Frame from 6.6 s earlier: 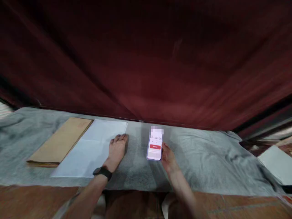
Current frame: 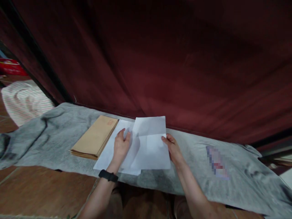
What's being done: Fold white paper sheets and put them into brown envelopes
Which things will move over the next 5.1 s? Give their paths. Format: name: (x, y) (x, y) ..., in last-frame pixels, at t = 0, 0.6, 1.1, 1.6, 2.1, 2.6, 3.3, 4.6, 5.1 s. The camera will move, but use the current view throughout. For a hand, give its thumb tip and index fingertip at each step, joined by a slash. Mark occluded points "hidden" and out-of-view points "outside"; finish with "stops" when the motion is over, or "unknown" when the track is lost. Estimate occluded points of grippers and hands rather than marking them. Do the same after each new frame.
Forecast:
white paper sheet: (150, 144) (179, 148) (170, 153) (173, 155) (173, 152) (172, 149) (171, 148) (173, 149) (173, 149)
left hand: (130, 134)/(127, 130) (160, 139)/(161, 138) (151, 157)/(164, 154) (158, 169)/(163, 169) (161, 163)/(158, 167) (157, 152)/(154, 156) (157, 149)/(155, 151) stops
right hand: (161, 138)/(162, 140) (198, 145)/(197, 144) (189, 172)/(179, 165) (188, 177)/(182, 175) (188, 172)/(185, 174) (186, 158)/(186, 163) (184, 155)/(184, 159) unknown

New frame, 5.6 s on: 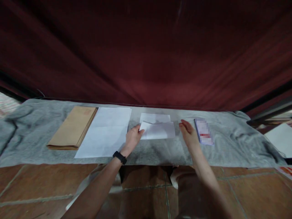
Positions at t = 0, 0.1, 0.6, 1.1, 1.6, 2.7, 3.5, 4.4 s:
left hand: (143, 131)/(141, 131) (143, 131)/(141, 131) (142, 127)/(140, 131) (141, 127)/(140, 131) (142, 125)/(141, 126) (141, 127)/(139, 128) (142, 127)/(139, 126) (152, 136)/(154, 128)
right hand: (178, 125)/(179, 123) (172, 129)/(172, 128) (169, 130)/(169, 132) (169, 126)/(169, 127) (171, 125)/(171, 125) (171, 128)/(171, 129) (153, 133)/(154, 125) (166, 128)/(167, 122)

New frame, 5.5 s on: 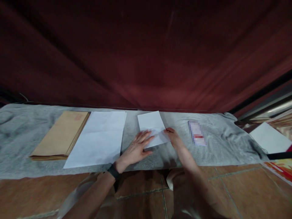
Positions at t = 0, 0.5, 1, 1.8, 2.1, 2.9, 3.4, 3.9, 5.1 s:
white paper sheet: (152, 129) (152, 135) (152, 136) (153, 137) (154, 139) (150, 135) stops
left hand: (151, 152)/(154, 138) (147, 151)/(151, 145) (145, 152)/(150, 149) (150, 156)/(154, 153) (159, 160)/(158, 153) (139, 130)/(139, 132) (137, 133)/(137, 132) (136, 134)/(134, 131) (142, 136)/(141, 127)
right hand: (163, 130)/(163, 132) (169, 141)/(163, 135) (166, 149)/(159, 146) (156, 141)/(153, 134) (164, 136)/(164, 133) (161, 130)/(159, 127) (141, 142)/(142, 133) (156, 138)/(160, 130) (151, 135)/(153, 127)

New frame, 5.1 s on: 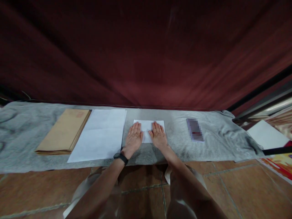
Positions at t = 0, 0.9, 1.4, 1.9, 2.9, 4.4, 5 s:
left hand: (141, 133)/(140, 124) (152, 140)/(155, 130) (143, 134)/(141, 126) (151, 139)/(153, 131) (142, 135)/(140, 127) (153, 133)/(152, 125) (143, 131)/(140, 123)
right hand: (150, 132)/(153, 124) (147, 131)/(148, 124) (157, 134)/(159, 126) (161, 133)/(163, 126) (160, 132)/(163, 125) (157, 131)/(160, 124) (163, 130)/(162, 131)

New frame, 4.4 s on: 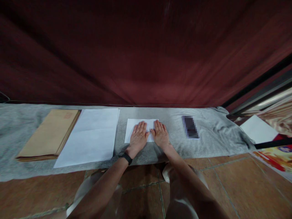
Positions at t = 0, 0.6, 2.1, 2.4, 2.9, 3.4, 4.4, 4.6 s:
left hand: (148, 132)/(147, 124) (137, 131)/(134, 123) (132, 133)/(133, 131) (132, 130)/(133, 128) (131, 132)/(127, 123) (149, 140)/(148, 130) (137, 138)/(134, 128) (138, 138)/(135, 128)
right hand: (152, 130)/(155, 122) (158, 129)/(157, 130) (158, 129)/(155, 124) (139, 141)/(138, 133) (144, 140)/(144, 131) (150, 137)/(147, 129) (157, 133)/(158, 130) (158, 134)/(157, 134)

